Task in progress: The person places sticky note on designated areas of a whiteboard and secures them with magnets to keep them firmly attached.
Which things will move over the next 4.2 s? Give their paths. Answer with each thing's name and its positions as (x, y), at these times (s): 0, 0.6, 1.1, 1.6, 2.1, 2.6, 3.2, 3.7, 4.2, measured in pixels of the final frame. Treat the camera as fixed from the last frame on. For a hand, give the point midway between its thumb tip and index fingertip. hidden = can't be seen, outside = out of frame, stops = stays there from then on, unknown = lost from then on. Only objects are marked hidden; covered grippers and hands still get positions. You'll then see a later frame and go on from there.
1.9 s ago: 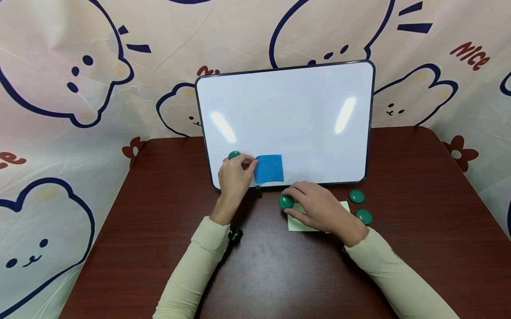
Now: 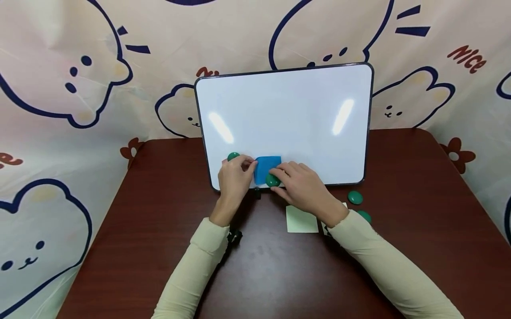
round green magnet: (272, 180) (270, 170) (267, 164) (266, 161) stops
left hand: (249, 161) (250, 161) (250, 161) (250, 161) (250, 161) (250, 162) (254, 179) (270, 201) (277, 215)
right hand: (266, 182) (265, 172) (262, 166) (261, 163) (261, 162) (264, 168) (269, 188) (286, 184) (326, 193)

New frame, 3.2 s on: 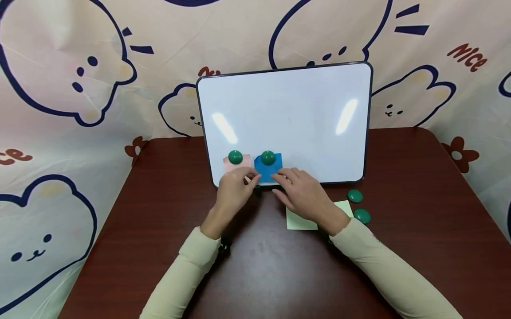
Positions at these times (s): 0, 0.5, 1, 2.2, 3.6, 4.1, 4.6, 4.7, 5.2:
light green sticky note: (300, 220) (300, 220) (300, 220) (301, 216) (291, 206) (292, 199) (293, 196) (293, 195) (295, 189)
round green magnet: (362, 216) (362, 216) hidden (351, 213) stops
left hand: (255, 176) (270, 198) (277, 212) (284, 207) (274, 193) (277, 188) (279, 182) (278, 181) (279, 177)
right hand: (269, 185) (285, 181) (326, 191) (345, 213) (343, 211) stops

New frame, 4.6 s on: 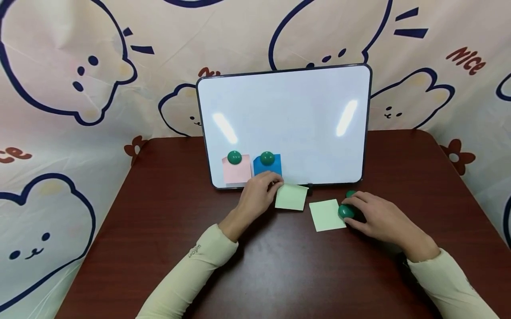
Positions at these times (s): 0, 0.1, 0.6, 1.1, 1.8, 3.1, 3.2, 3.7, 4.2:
light green sticky note: (291, 197) (291, 196) (294, 190) (297, 186) (297, 178) (298, 171) stops
left hand: (278, 183) (277, 182) (278, 178) (281, 174) (281, 167) (283, 160) stops

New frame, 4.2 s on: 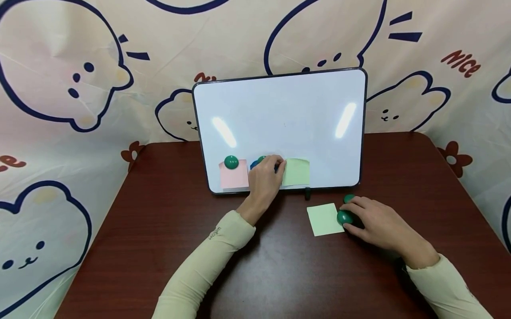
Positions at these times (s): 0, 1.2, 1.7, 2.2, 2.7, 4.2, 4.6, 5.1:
round green magnet: (344, 217) (332, 215) (327, 212) (320, 210) (312, 210) (304, 197) (302, 189) (296, 180)
right hand: (338, 218) (325, 216) (320, 215) (313, 212) (306, 212) (297, 198) (294, 191) (290, 181)

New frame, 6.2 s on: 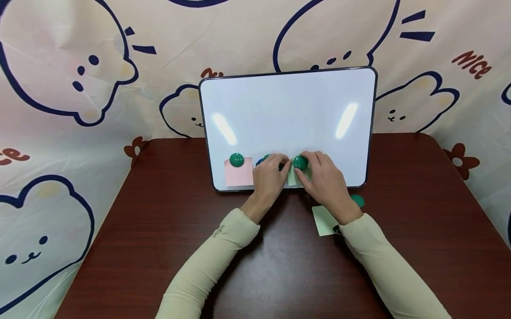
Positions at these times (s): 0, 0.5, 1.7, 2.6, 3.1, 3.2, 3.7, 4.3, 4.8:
left hand: (285, 161) (285, 161) (285, 161) (286, 190) (279, 199) (281, 202) (283, 211) (288, 217) (296, 215)
right hand: (294, 163) (296, 161) (295, 161) (301, 177) (311, 188) (316, 189) (341, 195) (351, 201) (350, 204)

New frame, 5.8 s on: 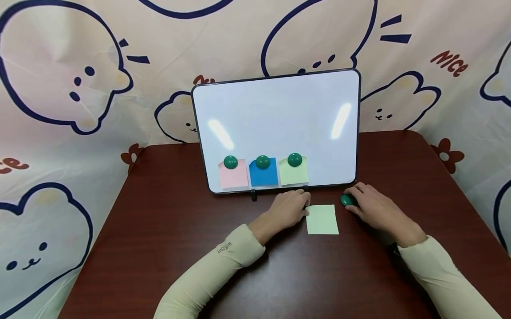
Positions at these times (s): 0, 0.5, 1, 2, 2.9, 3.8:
light green sticky note: (322, 219) (313, 211) (311, 205) (314, 196) (323, 189) (328, 170)
left hand: (302, 211) (300, 197) (299, 192) (298, 187) (308, 180) (312, 165)

